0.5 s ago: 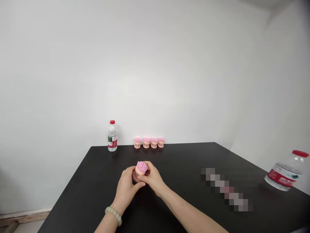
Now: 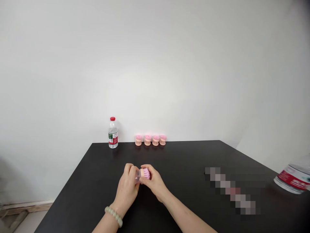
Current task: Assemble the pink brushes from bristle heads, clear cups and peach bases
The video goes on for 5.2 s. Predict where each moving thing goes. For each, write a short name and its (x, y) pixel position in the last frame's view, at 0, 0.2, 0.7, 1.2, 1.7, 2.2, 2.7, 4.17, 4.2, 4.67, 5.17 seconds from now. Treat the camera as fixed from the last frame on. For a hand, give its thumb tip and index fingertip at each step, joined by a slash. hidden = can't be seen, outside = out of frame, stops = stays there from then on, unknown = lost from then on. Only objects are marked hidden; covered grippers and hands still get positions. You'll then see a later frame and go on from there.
pink bristle head: (146, 173) (144, 173) (146, 175) (145, 173) (145, 173) (145, 177) (152, 178) (165, 157) stops
peach base: (134, 176) (134, 176) (134, 177) (133, 178) (133, 178) (132, 178) (131, 183) (144, 174) stops
left hand: (134, 178)/(139, 174) (134, 178)/(137, 173) (137, 180)/(137, 177) (136, 178)/(138, 176) (137, 179)/(138, 175) (141, 186)/(138, 177) (135, 168)/(135, 181) (143, 174)/(139, 166) (144, 175)/(139, 167) (144, 173)/(139, 172) (144, 173)/(139, 171)
right hand: (139, 179)/(140, 168) (140, 176)/(141, 172) (141, 186)/(141, 168) (140, 183)/(142, 165) (141, 180)/(142, 167) (143, 186)/(141, 173) (150, 182)/(149, 178) (140, 182)/(139, 170) (140, 182)/(139, 170) (141, 184)/(142, 172) (142, 180)/(142, 170)

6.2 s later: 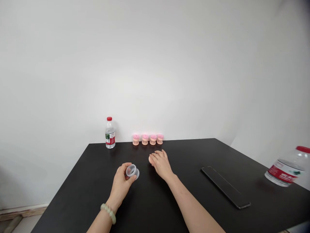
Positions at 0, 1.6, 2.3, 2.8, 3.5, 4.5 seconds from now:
pink bristle head: (160, 137) (160, 137) (160, 137) (160, 137) (138, 161) (135, 178)
clear plastic cup: (160, 141) (160, 141) (160, 141) (159, 141) (134, 167) (132, 185)
peach base: (160, 143) (160, 143) (160, 143) (159, 143) (132, 171) hidden
right hand: (154, 160)/(148, 155) (167, 155)/(163, 153) (165, 143)/(166, 139) (159, 135)/(160, 133) (134, 168)/(138, 151) (128, 191)/(133, 169)

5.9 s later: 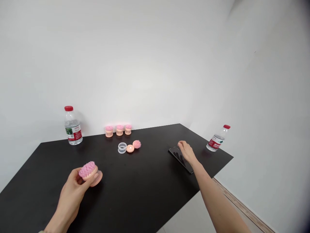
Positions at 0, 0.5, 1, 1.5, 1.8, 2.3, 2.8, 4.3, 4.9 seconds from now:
pink bristle head: (88, 170) (91, 170) (94, 172) (93, 172) (92, 173) (95, 173) (84, 171) (89, 171) (97, 173)
clear plastic cup: (93, 177) (99, 175) (100, 179) (100, 178) (100, 178) (103, 178) (93, 178) (88, 180) (87, 181)
peach base: (97, 179) (103, 176) (103, 182) (105, 180) (104, 180) (107, 179) (109, 177) (103, 169) hidden
left hand: (97, 169)/(89, 168) (100, 170)/(95, 167) (103, 177)/(98, 170) (103, 174)/(95, 176) (103, 174)/(95, 175) (105, 175)/(96, 175) (96, 171)/(86, 171) (96, 175)/(89, 168) (95, 183)/(93, 170)
right hand: (179, 142)/(178, 143) (112, 184)/(110, 167) (99, 185)/(98, 178) (96, 195)/(104, 170) (98, 188)/(103, 171) (99, 190)/(104, 168) (107, 187)/(105, 172) (102, 179)/(103, 163) (96, 186)/(98, 164)

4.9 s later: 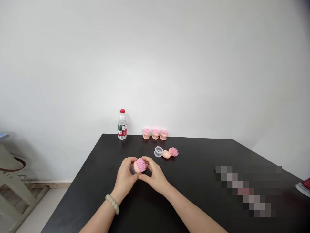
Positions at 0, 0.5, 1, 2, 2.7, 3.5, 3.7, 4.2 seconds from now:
pink bristle head: (140, 165) (145, 166) (147, 170) (146, 175) (155, 162) (147, 163) (145, 162) (143, 153)
clear plastic cup: (133, 169) (137, 170) (138, 173) (136, 178) (131, 165) (132, 162) (132, 162) (132, 149)
peach base: hidden hidden hidden (143, 164) (143, 164) (141, 163) (140, 162) (138, 153)
left hand: (139, 173)/(138, 162) (143, 174)/(140, 166) (146, 179)/(139, 173) (144, 187)/(137, 176) (132, 170)/(131, 162) (133, 170)/(132, 154) (132, 168)/(133, 156) (135, 154)/(136, 148)
right hand: (139, 177)/(141, 159) (143, 174)/(145, 157) (143, 182)/(142, 162) (143, 188)/(140, 169) (154, 167)/(153, 157) (145, 168)/(144, 157) (144, 166)/(142, 158) (142, 155)/(141, 148)

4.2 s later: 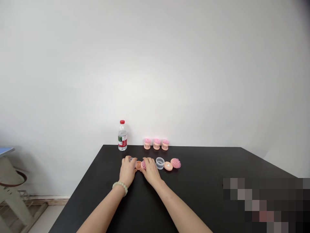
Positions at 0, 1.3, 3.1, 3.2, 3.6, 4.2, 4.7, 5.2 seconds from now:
pink bristle head: (165, 142) (165, 142) (165, 141) (167, 138) (145, 179) (147, 191) stops
clear plastic cup: (165, 147) (165, 147) (164, 146) (165, 143) (139, 187) (139, 196) stops
peach base: (165, 149) (165, 149) (164, 147) (164, 144) (136, 191) (134, 198) stops
right hand: (143, 168)/(141, 160) (150, 168)/(144, 157) (163, 141)/(166, 137) (164, 141)/(167, 135) (142, 187)/(144, 169) (141, 206)/(143, 188) (144, 202)/(143, 181) (143, 207)/(142, 180)

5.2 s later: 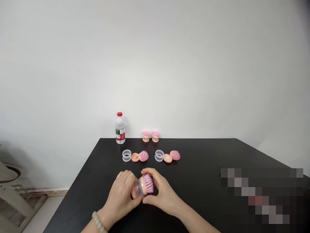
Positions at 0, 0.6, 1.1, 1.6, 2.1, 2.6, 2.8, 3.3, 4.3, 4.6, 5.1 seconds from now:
pink bristle head: (147, 184) (148, 187) (148, 220) (176, 174) (182, 175) (183, 177) stops
clear plastic cup: (138, 188) (138, 191) (132, 219) (137, 202) (138, 191) (139, 183) (141, 184) (140, 185) (136, 177) (139, 182) (148, 184)
peach base: (133, 191) (133, 193) (125, 221) (129, 209) (140, 201) (145, 190) (148, 187) (147, 187) (165, 173) (166, 178) (167, 179)
left hand: (141, 190)/(137, 188) (143, 200)/(137, 192) (134, 210)/(143, 213) (133, 209)/(143, 196) (140, 202)/(142, 182) (146, 192)/(140, 180) (148, 195)/(144, 176) (148, 191)/(140, 183) (140, 180)/(136, 173) (141, 188)/(143, 175) (147, 190)/(152, 175)
right hand: (144, 200)/(142, 174) (144, 207)/(143, 180) (145, 217)/(140, 219) (178, 185)/(173, 174) (186, 190)/(175, 174) (158, 191)/(156, 167) (144, 204)/(142, 178) (142, 198)/(141, 180) (162, 181)/(158, 166) (163, 188)/(166, 179) (167, 164)/(169, 161)

